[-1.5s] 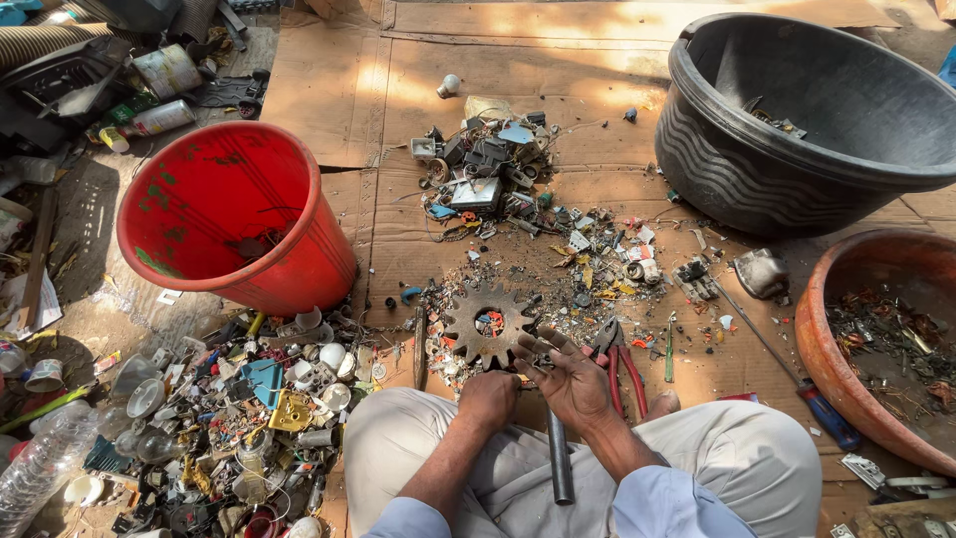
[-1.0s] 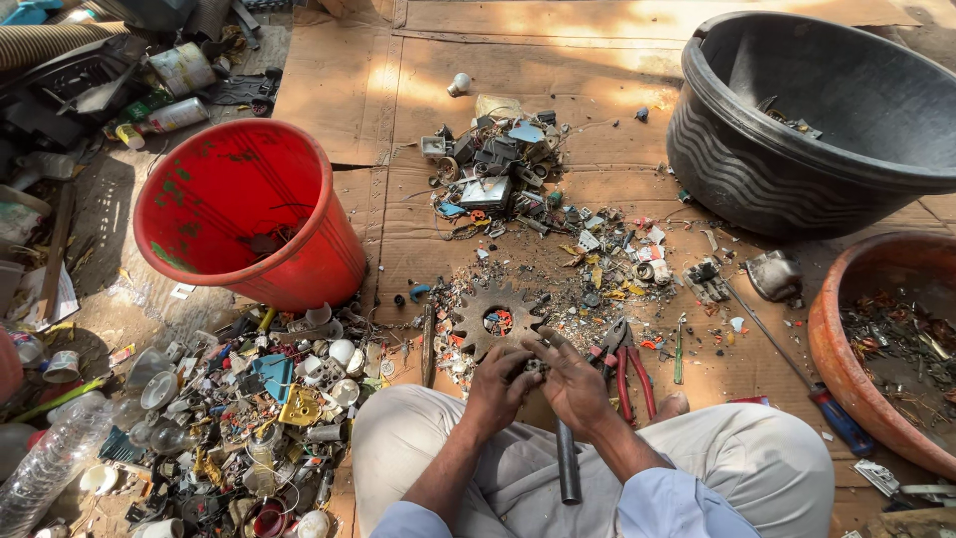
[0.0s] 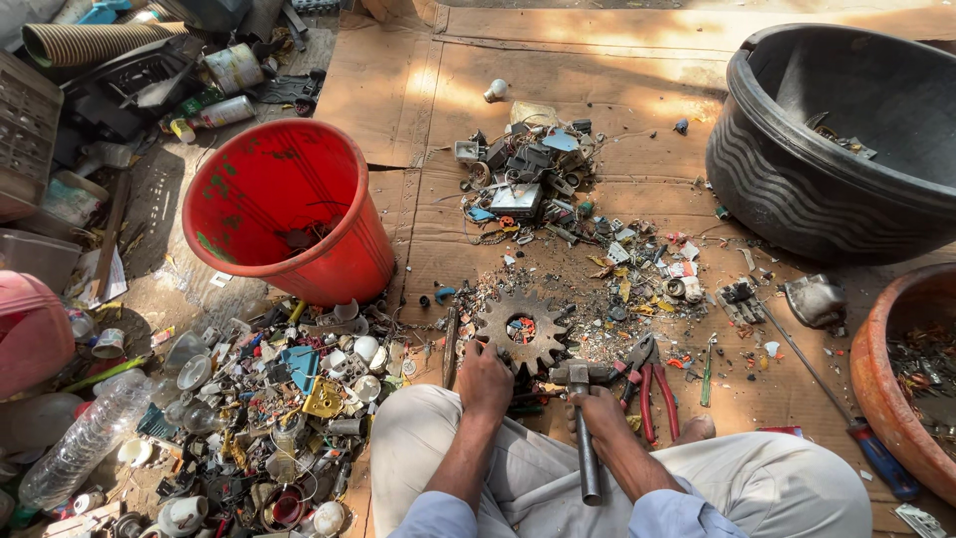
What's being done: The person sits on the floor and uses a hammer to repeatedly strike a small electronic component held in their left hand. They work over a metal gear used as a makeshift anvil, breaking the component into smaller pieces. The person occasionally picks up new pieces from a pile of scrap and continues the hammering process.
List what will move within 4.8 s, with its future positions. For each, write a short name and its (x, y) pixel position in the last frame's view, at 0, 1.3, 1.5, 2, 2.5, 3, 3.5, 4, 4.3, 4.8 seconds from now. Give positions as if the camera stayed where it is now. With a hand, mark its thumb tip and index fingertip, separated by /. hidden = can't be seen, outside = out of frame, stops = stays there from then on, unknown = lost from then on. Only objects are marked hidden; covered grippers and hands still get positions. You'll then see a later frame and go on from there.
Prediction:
metal hammer with dark handle: (583, 421) (542, 351) (541, 353) (561, 352) (557, 349) (545, 352) (544, 360) (561, 355) (542, 360) (551, 373)
right hand: (573, 393)/(572, 394) (545, 373)/(547, 335) (540, 371)/(540, 332) (560, 365)/(570, 326) (559, 372)/(566, 336) (549, 378)/(545, 339) (544, 375)/(545, 343) (562, 370)/(567, 329) (548, 387)/(543, 353) (546, 377)/(553, 338)

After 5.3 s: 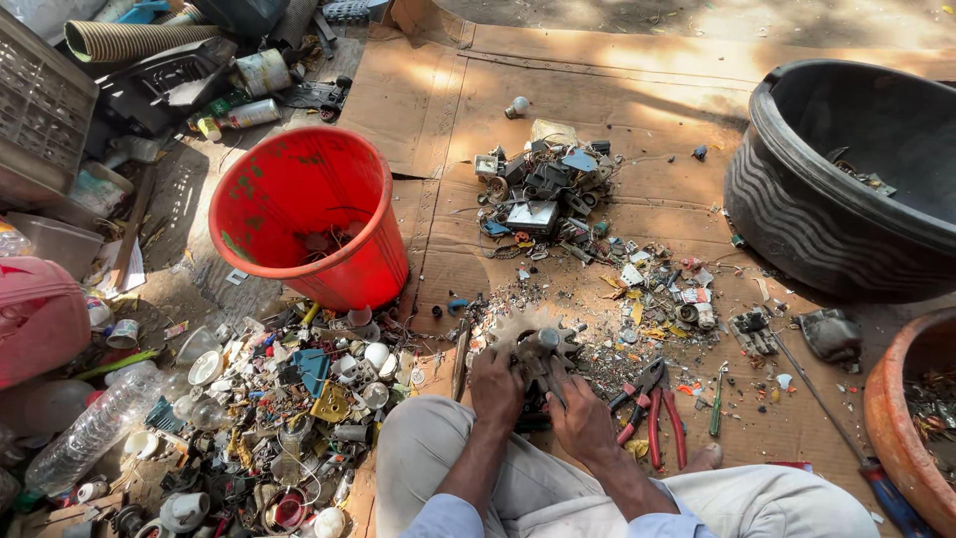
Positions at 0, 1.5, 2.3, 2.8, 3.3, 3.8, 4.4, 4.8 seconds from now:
metal hammer with dark handle: (554, 380) (555, 369) (562, 366) (552, 369) (585, 400) (624, 420) (635, 434) (626, 429)
small dark electronic component: (515, 360) (513, 362) (513, 364) (515, 365) (514, 359) (509, 361) (501, 364) (509, 341)
left hand: (516, 367)/(510, 346) (505, 370)/(508, 356) (511, 371)/(509, 358) (513, 371)/(510, 358) (518, 372)/(505, 346) (531, 390)/(535, 386) (510, 358)/(509, 357) (518, 345)/(507, 336)
right hand: (550, 397)/(555, 361) (549, 391)/(550, 370) (556, 389)/(562, 368) (557, 394)/(560, 357) (571, 400)/(588, 362) (613, 407)/(626, 374) (631, 415)/(631, 392) (620, 411)/(622, 388)

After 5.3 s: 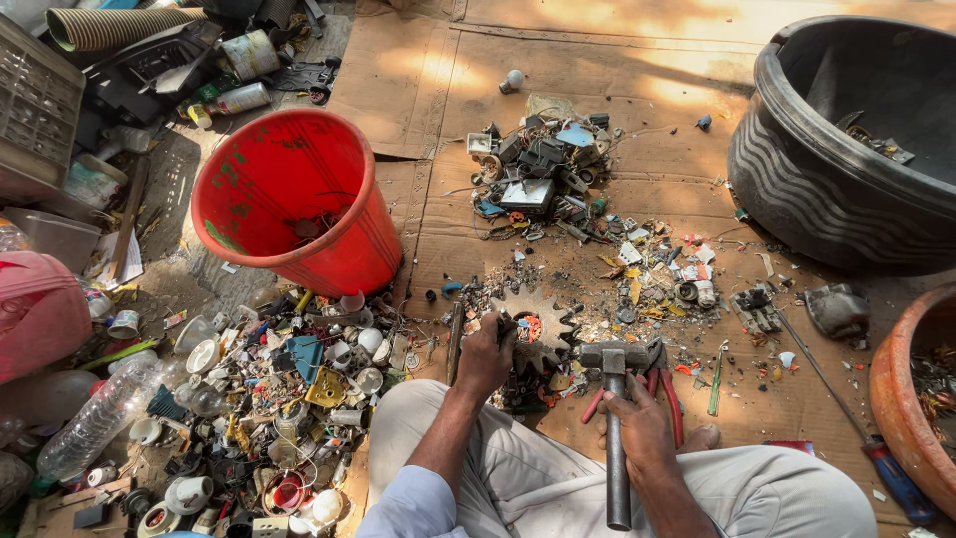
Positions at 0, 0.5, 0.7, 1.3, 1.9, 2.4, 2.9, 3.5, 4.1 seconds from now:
metal hammer with dark handle: (615, 414) (616, 390) (598, 345) (556, 338) (584, 347) (559, 352) (567, 343) (605, 346) (622, 348)
small dark electronic component: (506, 327) (519, 336) (518, 340) (517, 344) (517, 331) (521, 343) (526, 348) (530, 348) (511, 344)
left hand: (513, 332)/(500, 319) (523, 339)/(525, 325) (524, 340)/(528, 325) (522, 336)/(519, 334) (517, 347)/(515, 345) (520, 340)/(515, 339) (523, 346)/(524, 335) (522, 352)/(524, 345) (514, 339)/(514, 337)
right hand: (607, 395)/(616, 372) (601, 399)/(620, 350) (587, 371)/(601, 315) (568, 372)/(560, 330) (589, 381)/(592, 332) (553, 372)/(559, 348) (563, 367)/(579, 352) (592, 374)/(605, 357) (605, 380)/(612, 348)

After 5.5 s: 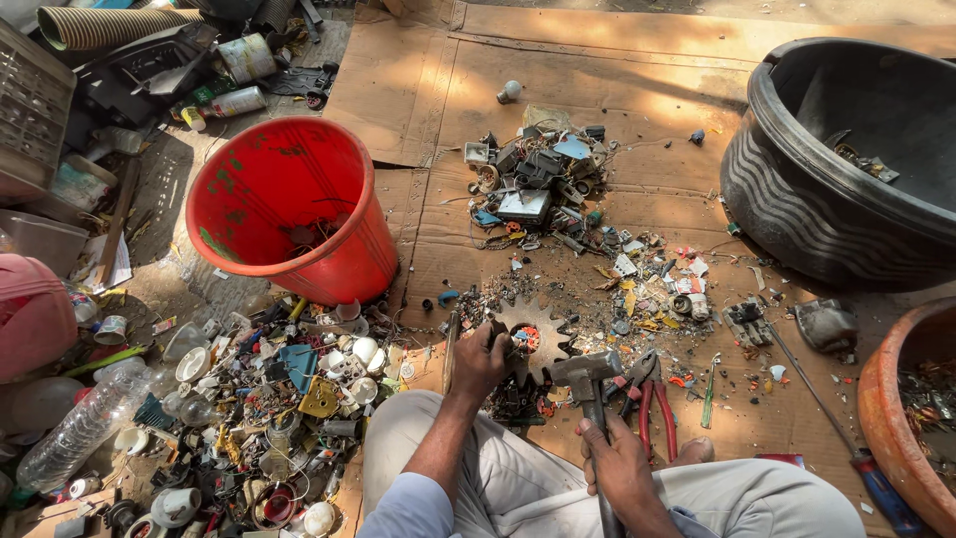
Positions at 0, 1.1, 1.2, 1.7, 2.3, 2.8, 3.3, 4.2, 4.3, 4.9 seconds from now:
metal hammer with dark handle: (593, 418) (592, 418) (592, 418) (590, 417) (576, 428) (557, 456) (555, 459) (561, 470) (560, 466) (586, 411)
small dark electronic component: (497, 333) (504, 339) (504, 339) (511, 347) (511, 346) (511, 345) (504, 343) (508, 345) stops
right hand: (585, 421)/(580, 431) (581, 421)/(578, 428) (581, 423)/(578, 430) (578, 423)/(575, 425) (555, 420)/(561, 426) (546, 401)/(556, 397) (572, 359)/(563, 351) (549, 463)/(565, 441) (547, 461)/(566, 435) (573, 442)/(593, 388)

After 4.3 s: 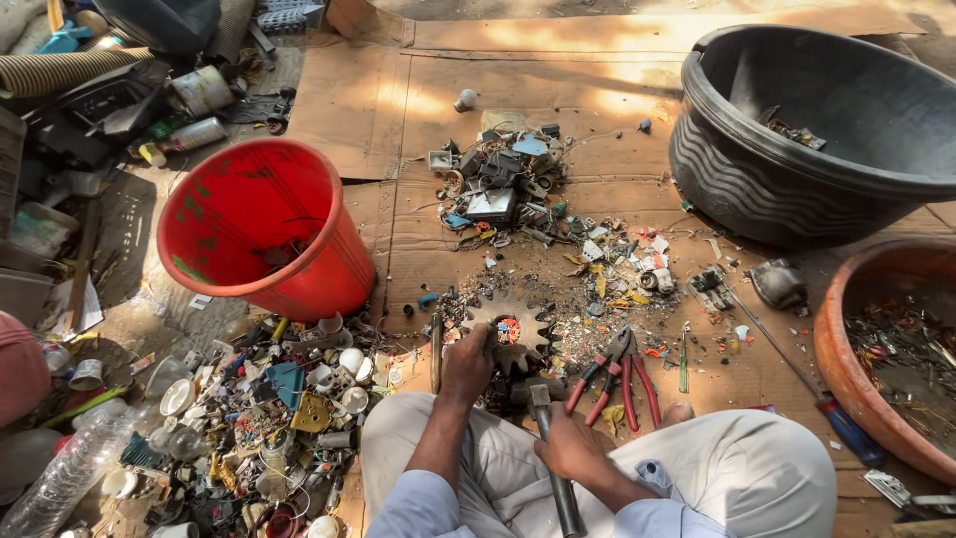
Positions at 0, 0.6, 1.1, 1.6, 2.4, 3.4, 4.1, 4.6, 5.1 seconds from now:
metal hammer with dark handle: (553, 445) (569, 383) (550, 356) (543, 353) (574, 356) (572, 423) (548, 456) stops
small dark electronic component: (491, 339) (494, 341) (500, 344) (501, 345) (503, 355) (460, 339) (504, 328) (506, 356) (509, 355)
left hand: (493, 335)/(488, 335) (494, 335)/(492, 336) (495, 342)/(495, 340) (497, 347)/(497, 346) (502, 353)/(497, 351) (447, 319)/(451, 326) (431, 309)/(440, 324) (459, 323)/(462, 321) (445, 330)/(446, 331)
right hand: (540, 444)/(556, 417) (561, 416)/(575, 364) (551, 378)/(556, 360) (557, 380)/(561, 358) (554, 396)/(560, 373) (561, 415)/(565, 428) (502, 326)/(508, 313) (524, 364)/(520, 347) (515, 362)/(516, 347)

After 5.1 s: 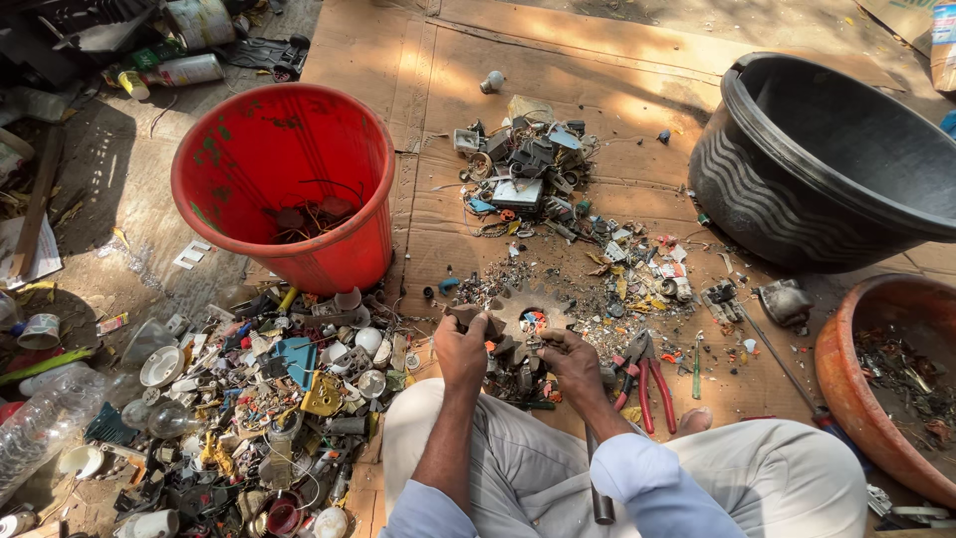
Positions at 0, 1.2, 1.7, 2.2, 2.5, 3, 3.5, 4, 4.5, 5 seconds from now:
left hand: (481, 314)/(480, 315) (481, 313)/(480, 314) (531, 335)/(530, 342) (532, 332)/(531, 344) (534, 338)/(537, 338) (514, 341)/(512, 341) (511, 349)/(506, 344) (509, 321)/(514, 314) (523, 316)/(528, 309) (530, 322)/(526, 319)
right hand: (540, 351)/(540, 336) (555, 335)/(555, 341) (552, 338)/(551, 336) (557, 341)/(555, 337) (547, 349)/(547, 337) (537, 348)/(534, 343) stops

